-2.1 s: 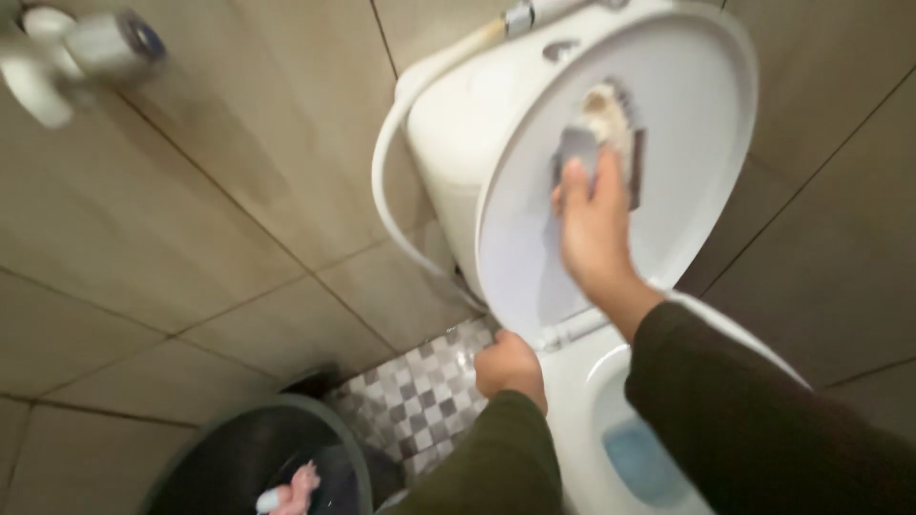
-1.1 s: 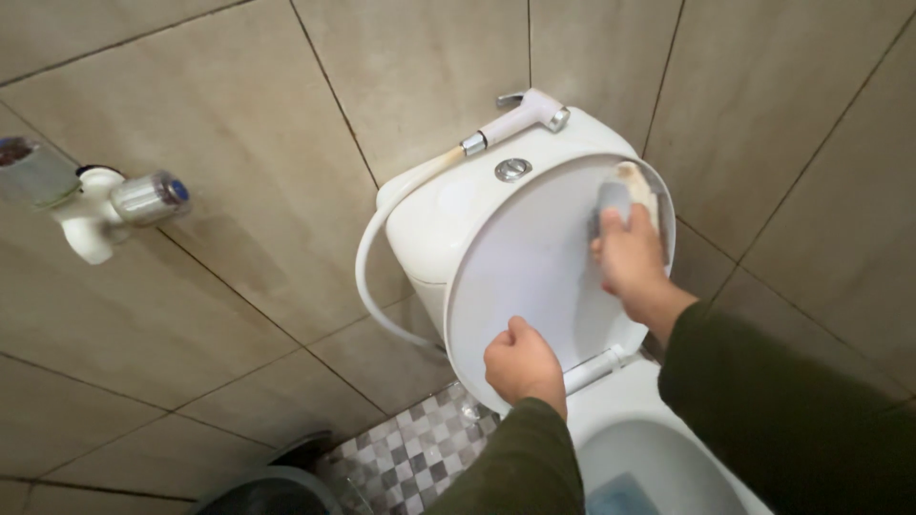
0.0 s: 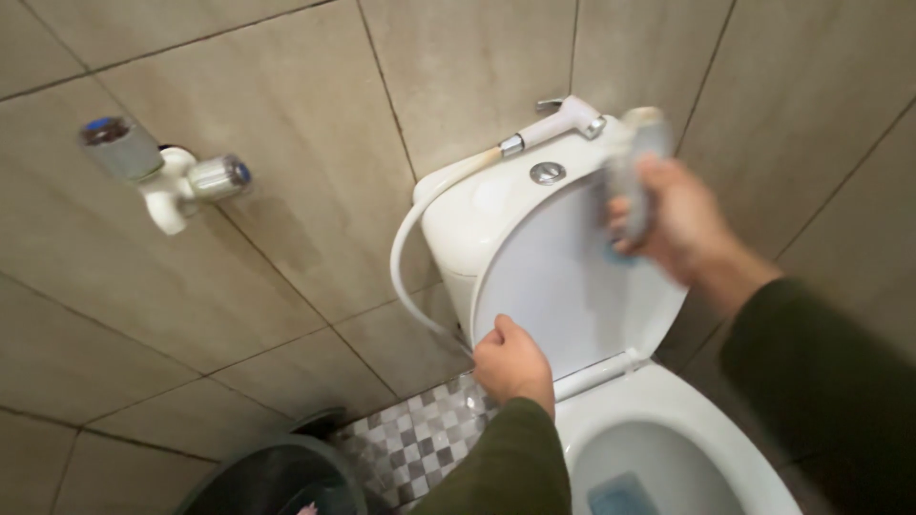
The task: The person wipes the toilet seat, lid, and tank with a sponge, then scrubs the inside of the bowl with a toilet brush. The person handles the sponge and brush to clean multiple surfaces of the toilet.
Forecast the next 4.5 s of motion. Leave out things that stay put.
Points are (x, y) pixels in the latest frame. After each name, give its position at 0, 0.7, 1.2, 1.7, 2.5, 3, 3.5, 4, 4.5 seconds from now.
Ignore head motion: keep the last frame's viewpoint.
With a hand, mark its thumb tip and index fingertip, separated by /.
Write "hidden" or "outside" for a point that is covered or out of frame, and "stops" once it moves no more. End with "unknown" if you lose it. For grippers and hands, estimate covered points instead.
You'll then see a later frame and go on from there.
grey-handled hand scrub brush: (634, 179) (691, 256) (566, 409) (611, 440) outside outside outside outside outside
left hand: (500, 317)/(521, 339) (534, 354)/(550, 388) (501, 403)/(518, 424) (515, 443)/(534, 466) outside outside outside outside outside
right hand: (648, 161)/(633, 174) (709, 238)/(677, 247) (589, 392)/(564, 396) (579, 451)/(593, 454) outside outside outside outside outside

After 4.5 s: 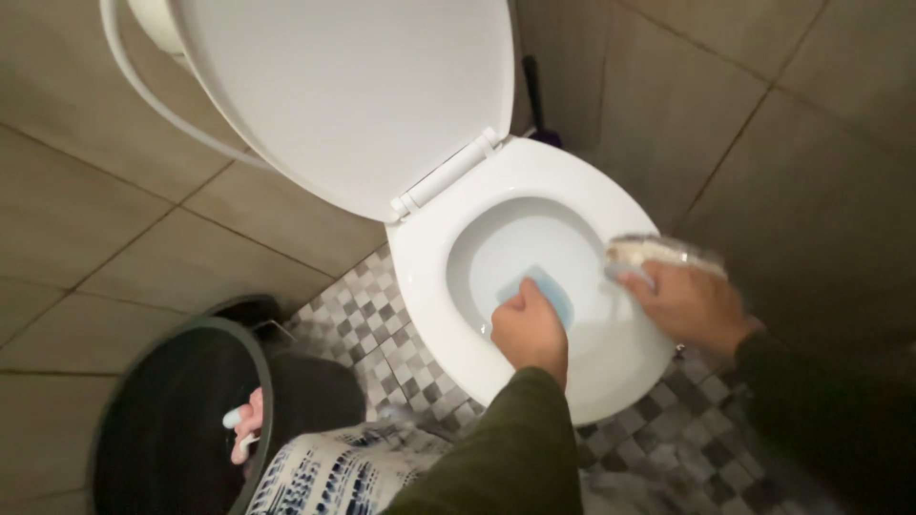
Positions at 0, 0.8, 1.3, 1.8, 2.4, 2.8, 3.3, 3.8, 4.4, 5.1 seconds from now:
grey-handled hand scrub brush: (663, 263) (579, 165) (483, 241) (482, 288) (499, 336) (549, 329) (560, 334) (680, 341) (666, 366) (569, 319)
white toilet seat ring: (535, 282) (535, 282) (535, 282) (535, 282) (535, 282) (535, 282) (535, 282) (535, 282) (535, 282) (535, 189)
left hand: (525, 280)/(535, 295) (423, 248)/(446, 271) (392, 263)/(409, 282) (395, 274)/(415, 288) (404, 292)/(427, 309) (419, 298)/(439, 316) (426, 316)/(445, 338) (499, 342)/(524, 346) (494, 338)/(526, 353) (383, 281)/(424, 298)
right hand: (627, 278)/(649, 297) (542, 177)/(568, 209) (448, 264)/(485, 287) (445, 285)/(471, 314) (462, 336)/(485, 363) (507, 320)/(526, 363) (512, 333)/(539, 369) (693, 310)/(671, 325) (684, 331)/(657, 350) (609, 241)/(564, 263)

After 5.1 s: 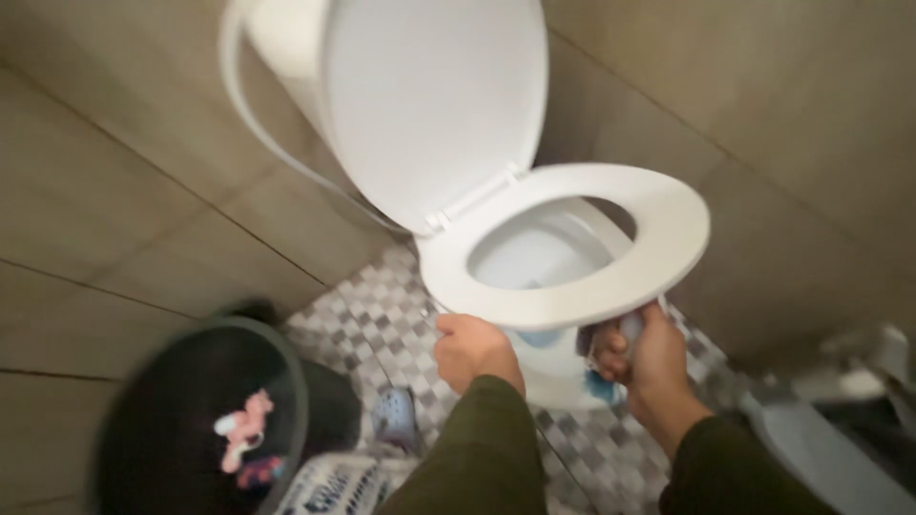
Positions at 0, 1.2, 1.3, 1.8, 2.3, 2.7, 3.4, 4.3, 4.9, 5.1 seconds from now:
grey-handled hand scrub brush: (610, 348) (336, 44) (340, 45) (341, 107) (370, 150) (416, 238) (606, 357) (708, 319) (679, 255) (645, 218)
white toilet seat ring: (564, 245) (474, 101) stops
left hand: (443, 319)/(470, 336) (318, 193)/(352, 194) (314, 203)/(350, 210) (315, 213)/(349, 211) (325, 218)/(361, 227) (363, 250)/(393, 261) (438, 301)/(462, 316) (551, 325)/(570, 343) (559, 289)/(578, 307) (550, 282)/(569, 300)
right hand: (639, 285)/(603, 303) (309, 55)/(346, 93) (302, 69)/(337, 100) (327, 116)/(348, 153) (376, 142)/(368, 183) (405, 245)/(415, 261) (575, 376)/(574, 351) (668, 313)/(663, 342) (647, 256)/(659, 289) (613, 222)/(637, 255)

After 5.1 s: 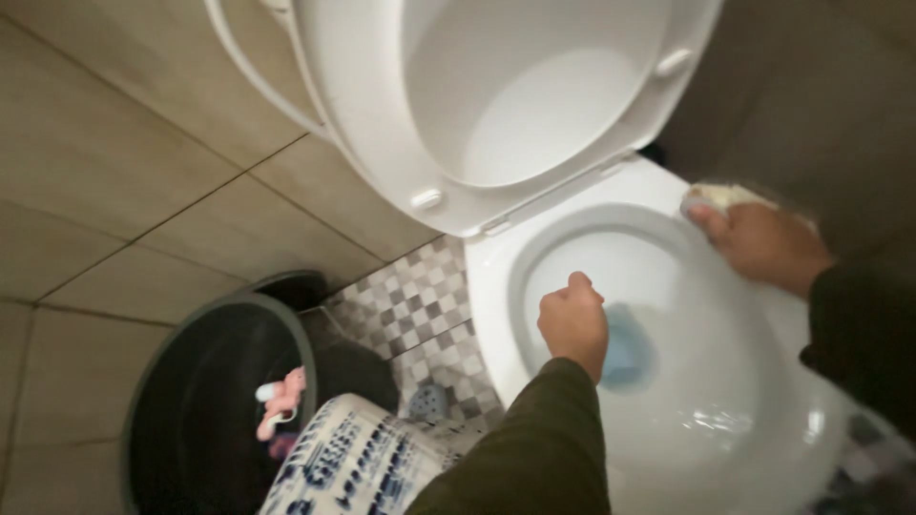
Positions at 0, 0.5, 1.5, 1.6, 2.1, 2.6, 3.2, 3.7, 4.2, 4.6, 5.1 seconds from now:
grey-handled hand scrub brush: (744, 207) (562, 240) (647, 407) (675, 427) (614, 398) (621, 364) (502, 171) (555, 143) (532, 157) (578, 161) (758, 274)
left hand: (579, 279)/(600, 305) (490, 264)/(513, 282) (508, 282)/(532, 309) (508, 281)/(529, 300) (522, 297)/(543, 322) (500, 289)/(525, 311) (411, 183)/(432, 207) (413, 190)/(433, 208) (414, 188)/(439, 214) (421, 197)/(446, 218) (588, 255)/(615, 291)
right hand: (693, 207)/(718, 254) (515, 255)/(551, 278) (606, 414)/(609, 424) (628, 430)/(640, 474) (566, 398)/(584, 446) (609, 352)/(613, 408) (546, 151)/(513, 156) (574, 110)/(564, 133) (566, 136)/(540, 141) (617, 147)/(595, 141) (743, 281)/(753, 273)

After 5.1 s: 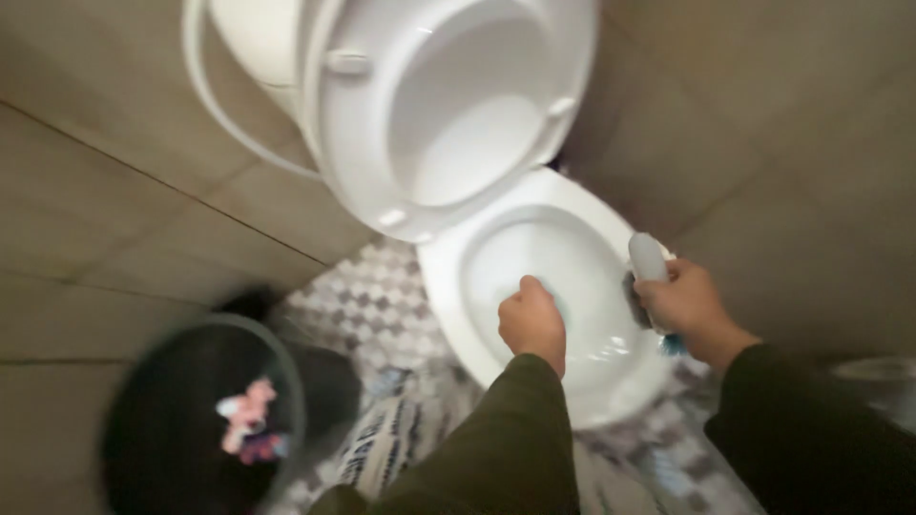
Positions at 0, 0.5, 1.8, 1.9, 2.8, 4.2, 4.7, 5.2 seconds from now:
grey-handled hand scrub brush: (648, 283) (864, 355) outside outside outside hidden hidden hidden
white toilet seat ring: (461, 100) (461, 100) (461, 100) (461, 100) (461, 100) (461, 100) (484, 99) (535, 67)
white toilet lid: (464, 100) (464, 100) (464, 100) (464, 100) (464, 100) (464, 100) (485, 108) (525, 83)
left hand: (530, 286)/(552, 311) (831, 326)/(822, 335) (882, 317)/(874, 341) (872, 283)/(861, 305) (790, 130)/(790, 156) (630, 137)/(617, 129) (667, 108)/(639, 114) (673, 82)/(643, 82)
right hand: (639, 290)/(646, 283) (854, 355)/(863, 355) (909, 381)/outside (896, 347)/outside (861, 184)/(881, 105) (641, 109)/(639, 102) (622, 33)/(599, 40) outside/(609, 37)

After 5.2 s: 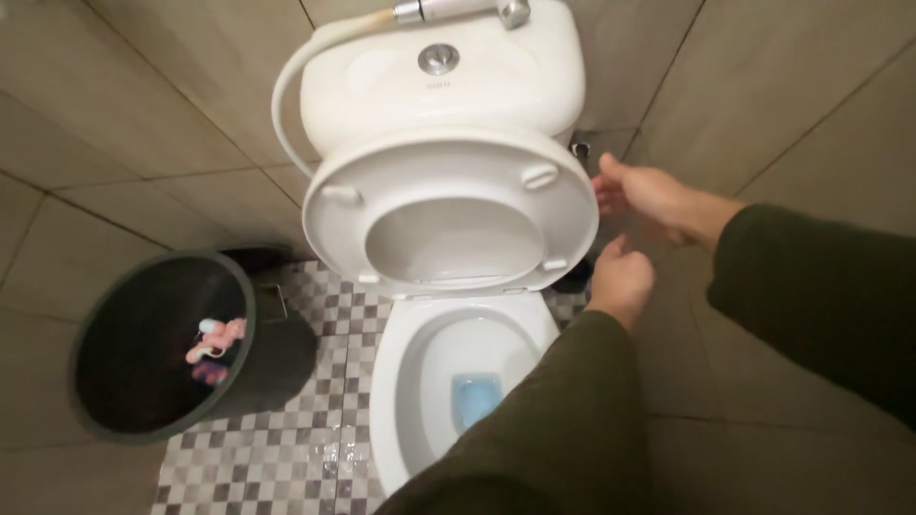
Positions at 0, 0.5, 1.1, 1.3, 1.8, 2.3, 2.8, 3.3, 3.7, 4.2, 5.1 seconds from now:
white toilet seat ring: (452, 222) (463, 344) hidden hidden hidden hidden hidden hidden hidden hidden hidden
white toilet lid: (452, 222) (460, 311) (452, 389) stops
black toilet brush: (575, 272) (575, 272) (575, 272) (575, 272) (575, 272) (581, 241) (581, 258) (592, 270) (684, 413) outside outside
left hand: (637, 258)/(622, 236) (674, 252)/(663, 239) (620, 282)/(602, 264) (613, 270)/(582, 249) (593, 274)/(561, 260) (584, 269)/(550, 256) (579, 267)/(546, 259) (590, 267)/(557, 265) (634, 298)/(587, 282) outside/(548, 486) outside
right hand: (605, 156)/(586, 195) (569, 292)/(585, 281) (579, 250)/(590, 227) (593, 254)/(608, 219) (606, 265)/(604, 251) (612, 258)/(607, 249) (604, 266)/(612, 258) (625, 286)/(626, 284) (701, 380)/(704, 383) outside outside

